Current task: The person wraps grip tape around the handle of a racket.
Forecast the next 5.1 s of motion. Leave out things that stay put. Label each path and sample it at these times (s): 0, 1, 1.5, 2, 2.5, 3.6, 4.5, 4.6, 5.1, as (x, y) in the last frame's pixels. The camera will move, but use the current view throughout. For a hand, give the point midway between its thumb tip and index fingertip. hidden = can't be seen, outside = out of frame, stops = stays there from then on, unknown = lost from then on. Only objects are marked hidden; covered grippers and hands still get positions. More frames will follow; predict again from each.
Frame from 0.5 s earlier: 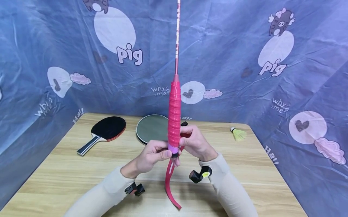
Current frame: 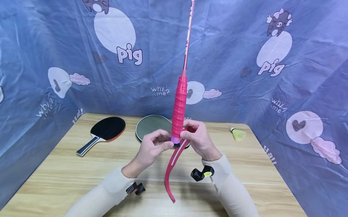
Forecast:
pink badminton racket: (185, 62) (189, 64) (190, 64) (189, 63) (190, 61) (201, 65) (198, 66) (195, 65) (193, 62)
pink grip tape: (178, 151) (180, 150) (181, 149) (182, 149) (182, 148) (184, 146) (186, 150) (185, 150) (182, 149)
left hand: (177, 143) (174, 137) (175, 141) (175, 144) (177, 149) (177, 136) (175, 138) (176, 139) (178, 144)
right hand: (181, 131) (174, 128) (175, 129) (177, 132) (180, 134) (178, 129) (175, 132) stops

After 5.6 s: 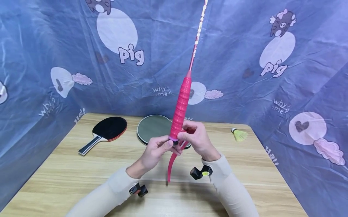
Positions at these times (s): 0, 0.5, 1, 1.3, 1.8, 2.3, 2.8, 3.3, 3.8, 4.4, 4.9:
pink badminton racket: (191, 63) (195, 66) (187, 65) (185, 63) (182, 63) (179, 60) (183, 59) (169, 66) (164, 68) stops
pink grip tape: (175, 156) (183, 148) (186, 151) (184, 150) (182, 152) (182, 149) (185, 146) (180, 153) (184, 152) stops
left hand: (180, 144) (179, 141) (176, 143) (176, 140) (180, 145) (180, 140) (174, 132) (171, 116) stops
right hand: (178, 133) (178, 132) (175, 134) (175, 130) (178, 137) (179, 135) (177, 129) (170, 133) (168, 133) (171, 138) (173, 141)

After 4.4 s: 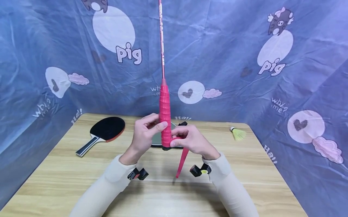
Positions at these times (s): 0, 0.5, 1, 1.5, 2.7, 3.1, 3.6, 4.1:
pink badminton racket: (163, 71) (162, 70) (154, 71) (151, 70) (164, 70) (167, 69) (171, 72) (160, 69)
pink grip tape: (184, 154) (184, 154) (182, 156) (178, 153) (180, 155) (176, 155) (175, 156) (182, 155)
right hand: (170, 143) (173, 146) (176, 143) (169, 143) (173, 149) (172, 148) (171, 148) (176, 148)

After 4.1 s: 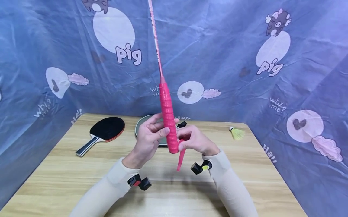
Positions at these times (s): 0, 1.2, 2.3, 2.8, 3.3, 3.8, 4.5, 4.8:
pink badminton racket: (160, 68) (160, 71) (168, 67) (169, 68) (163, 67) (161, 68) (151, 68) (151, 68)
pink grip tape: (182, 154) (182, 155) (174, 140) (176, 140) (178, 138) (177, 137) stops
right hand: (176, 146) (177, 149) (170, 142) (171, 145) (173, 143) (172, 142) (173, 139) (173, 139)

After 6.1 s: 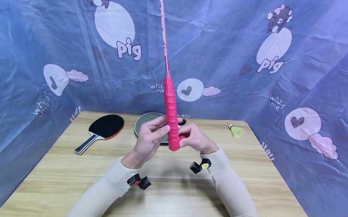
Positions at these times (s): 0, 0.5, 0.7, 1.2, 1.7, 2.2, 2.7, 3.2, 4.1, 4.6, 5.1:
pink badminton racket: (166, 63) (162, 64) (164, 64) (166, 63) (150, 68) (158, 67) (153, 68) (151, 68) (155, 73) (156, 82) (162, 94)
pink grip tape: (181, 139) (180, 136) (179, 135) (173, 137) (173, 135) (170, 139) (173, 138) (171, 139) (165, 144) (157, 138) (151, 145)
left hand: (177, 122) (176, 124) (173, 122) (170, 119) (171, 121) (171, 122) (173, 122) (172, 120) (171, 122) (164, 114) (161, 119)
right hand: (178, 143) (174, 139) (174, 139) (173, 138) (172, 138) (173, 138) (176, 138) (173, 142) (169, 147) (157, 148) (153, 154)

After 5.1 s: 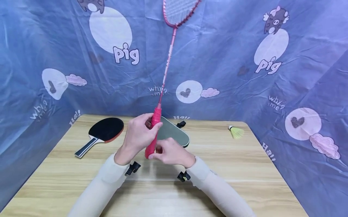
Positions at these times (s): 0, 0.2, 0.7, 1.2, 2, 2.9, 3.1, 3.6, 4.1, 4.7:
pink badminton racket: (161, 96) (166, 101) (162, 112) (151, 137) (149, 155) (151, 161) stops
pink grip tape: (151, 147) (146, 156) (142, 131) (130, 146) (126, 158) (128, 162) stops
left hand: (161, 121) (161, 125) (142, 136) (127, 149) (128, 162) (130, 166) stops
right hand: (153, 156) (158, 147) (279, 80) unknown

